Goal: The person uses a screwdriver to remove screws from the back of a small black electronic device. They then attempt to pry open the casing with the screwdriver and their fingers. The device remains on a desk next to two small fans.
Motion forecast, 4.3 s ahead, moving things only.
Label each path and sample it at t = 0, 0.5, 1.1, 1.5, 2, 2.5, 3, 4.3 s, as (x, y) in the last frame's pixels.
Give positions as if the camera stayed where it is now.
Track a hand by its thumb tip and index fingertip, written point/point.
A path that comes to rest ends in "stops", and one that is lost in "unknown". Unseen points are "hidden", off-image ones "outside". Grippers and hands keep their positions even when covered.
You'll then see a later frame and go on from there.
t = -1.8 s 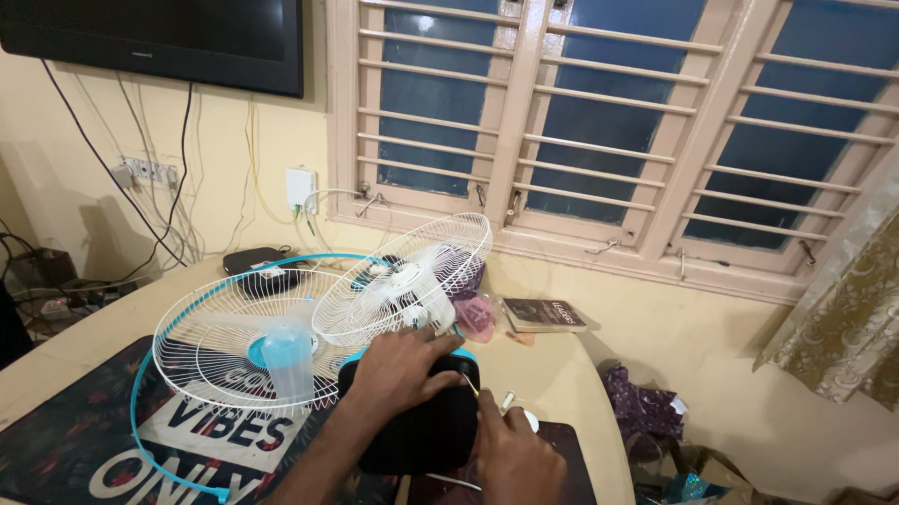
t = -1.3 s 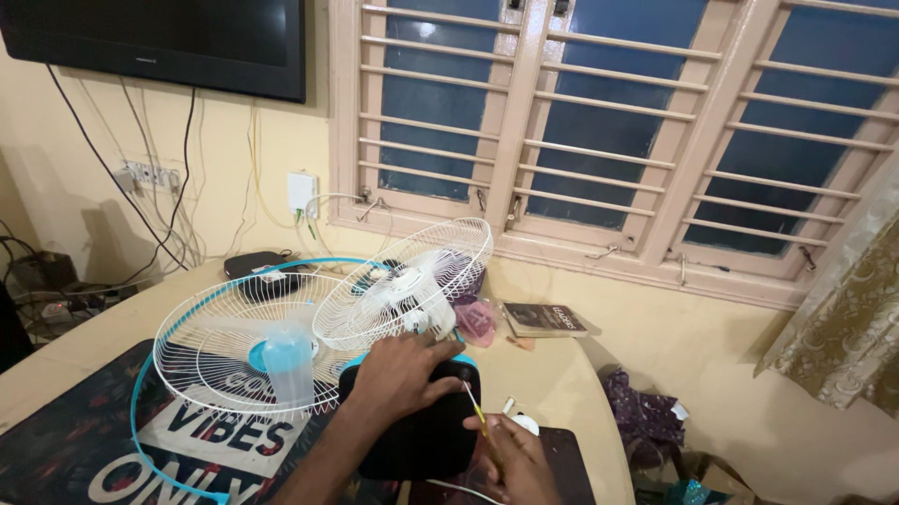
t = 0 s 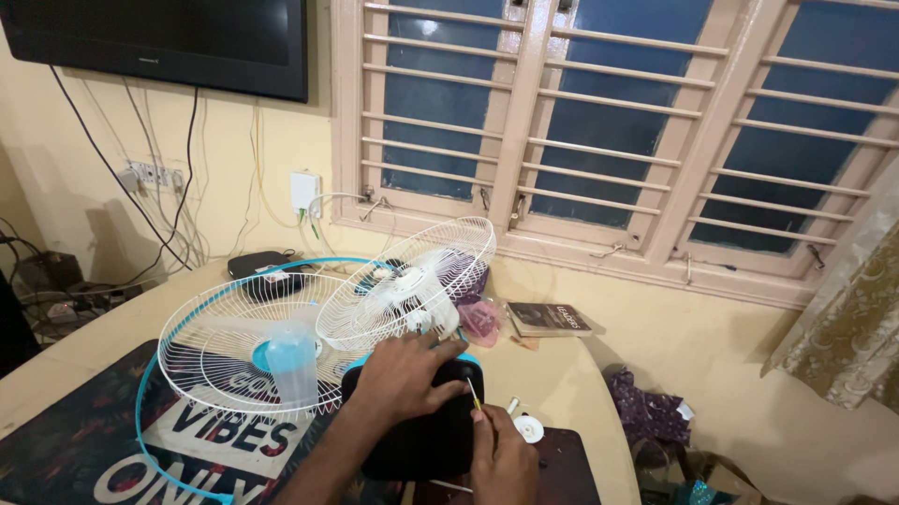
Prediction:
right hand: (480, 412)/(481, 407) (477, 419)/(489, 392) (495, 418)/(475, 421) (495, 419)/(470, 423) (494, 414)/(469, 420) (493, 413)/(469, 417) (483, 421)/(465, 424) (479, 412)/(483, 400)

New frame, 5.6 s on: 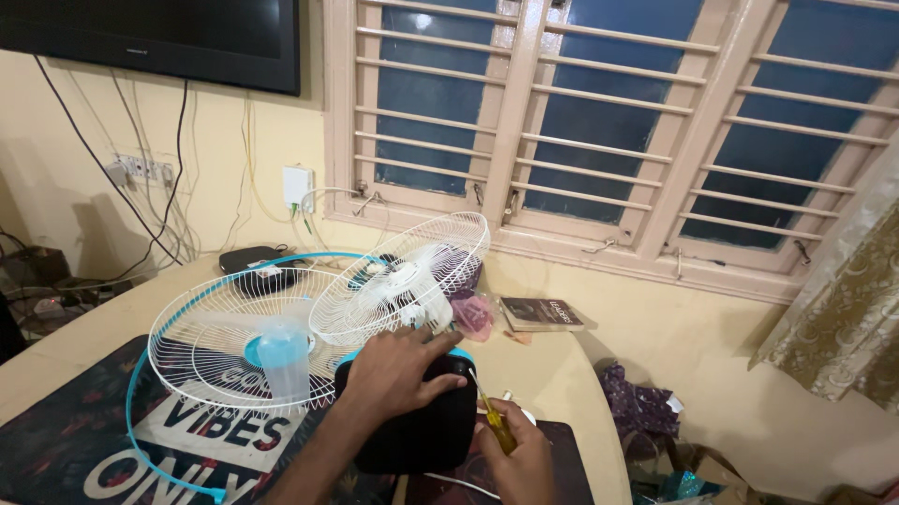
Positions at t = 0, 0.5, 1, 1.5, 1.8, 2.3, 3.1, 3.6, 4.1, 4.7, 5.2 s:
yellow-handled screwdriver: (494, 419) (486, 416) (482, 412) (471, 419) (473, 421) (474, 420) (469, 417) (471, 417) (475, 405) (474, 401) (484, 409)
right hand: (484, 428)/(482, 408) (475, 422)/(478, 396) (475, 424)/(476, 401) (479, 430)/(465, 414) (480, 429)/(469, 403) (482, 423)/(468, 399) (478, 425)/(466, 401) (481, 421)/(467, 402) (482, 410)/(475, 394) (470, 428)/(466, 383) (485, 424)/(475, 388)

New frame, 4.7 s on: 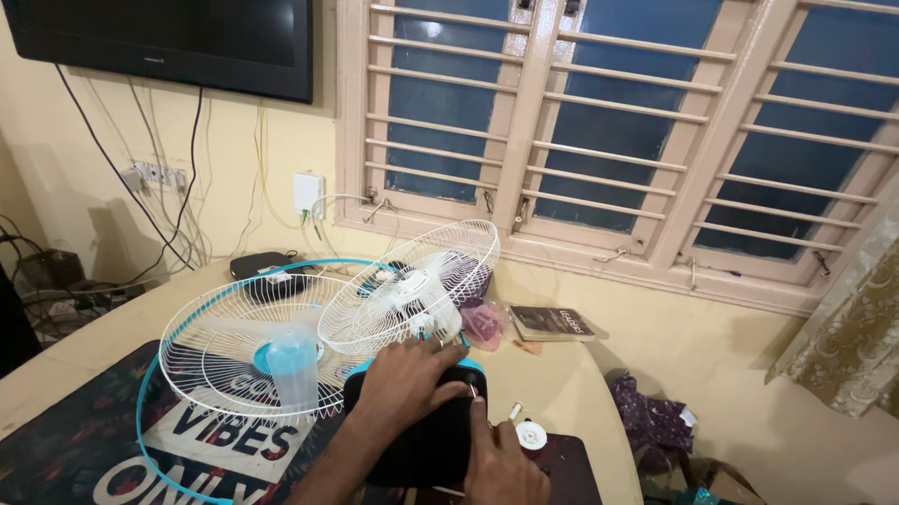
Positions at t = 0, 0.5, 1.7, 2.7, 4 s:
right hand: (479, 440)/(476, 394) (495, 437)/(484, 400) (487, 427)/(471, 417) (482, 425)/(488, 397) (499, 447)/(489, 420)

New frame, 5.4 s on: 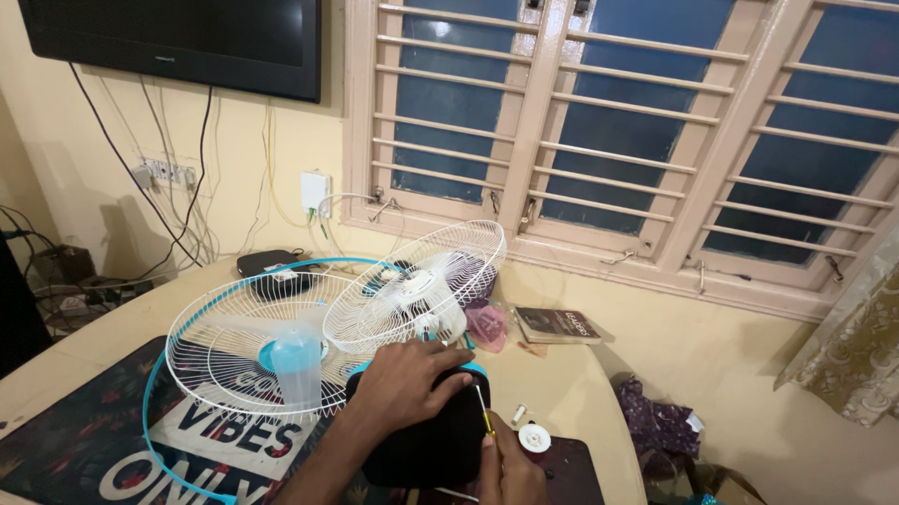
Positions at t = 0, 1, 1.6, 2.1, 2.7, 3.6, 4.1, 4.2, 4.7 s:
yellow-handled screwdriver: (489, 422) (485, 420) (479, 403) (480, 403) (512, 421) (487, 431) stops
right hand: (492, 441)/(492, 412) (491, 433)/(489, 410) (483, 451)/(479, 397) (490, 452)/(479, 397) (516, 435)/(513, 431) (497, 447)/(478, 433) (494, 445)/(475, 430) (494, 445)/(475, 430) (489, 439)/(476, 425)

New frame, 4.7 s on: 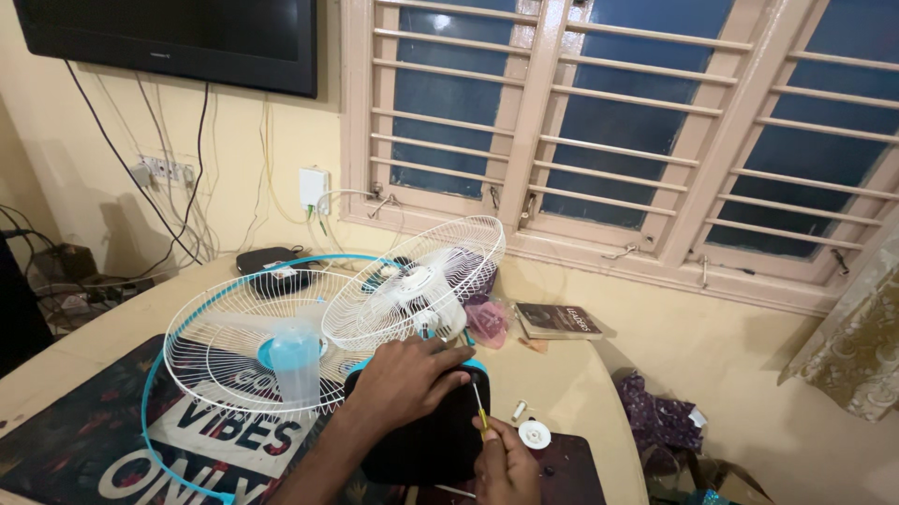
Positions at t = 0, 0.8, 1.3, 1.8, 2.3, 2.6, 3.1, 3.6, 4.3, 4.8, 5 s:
yellow-handled screwdriver: (485, 422) (478, 411) (484, 425) (486, 430) (486, 422) (484, 421) (495, 434) (541, 455) (505, 469) (511, 480) (511, 480)
right hand: (488, 435)/(475, 421) (483, 438)/(490, 401) (494, 438)/(492, 415) (497, 435)/(476, 424) (492, 426)/(480, 416) (485, 432)/(487, 408) (494, 439)/(500, 410) (536, 453)/(540, 441) (513, 480)/(506, 454) (498, 417)/(501, 395) (484, 395)/(494, 368)

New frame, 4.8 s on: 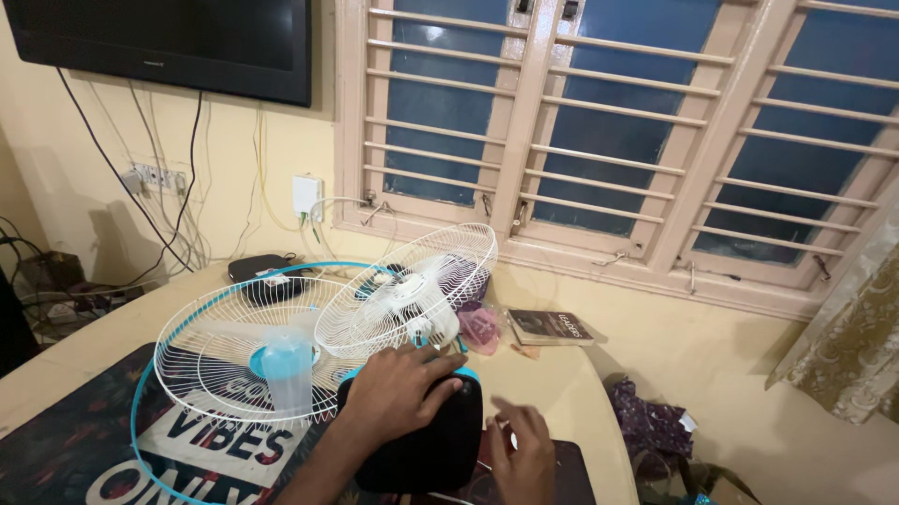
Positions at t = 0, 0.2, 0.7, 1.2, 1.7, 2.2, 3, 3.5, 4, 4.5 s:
right hand: (493, 425)/(495, 403) (479, 403)/(489, 375) (466, 403)/(474, 384) (467, 392)/(472, 380) (469, 394)/(473, 382) (466, 396)/(471, 383) (468, 393)/(473, 386) (467, 393)/(471, 384) (473, 395)/(471, 389) (472, 400)/(472, 388)

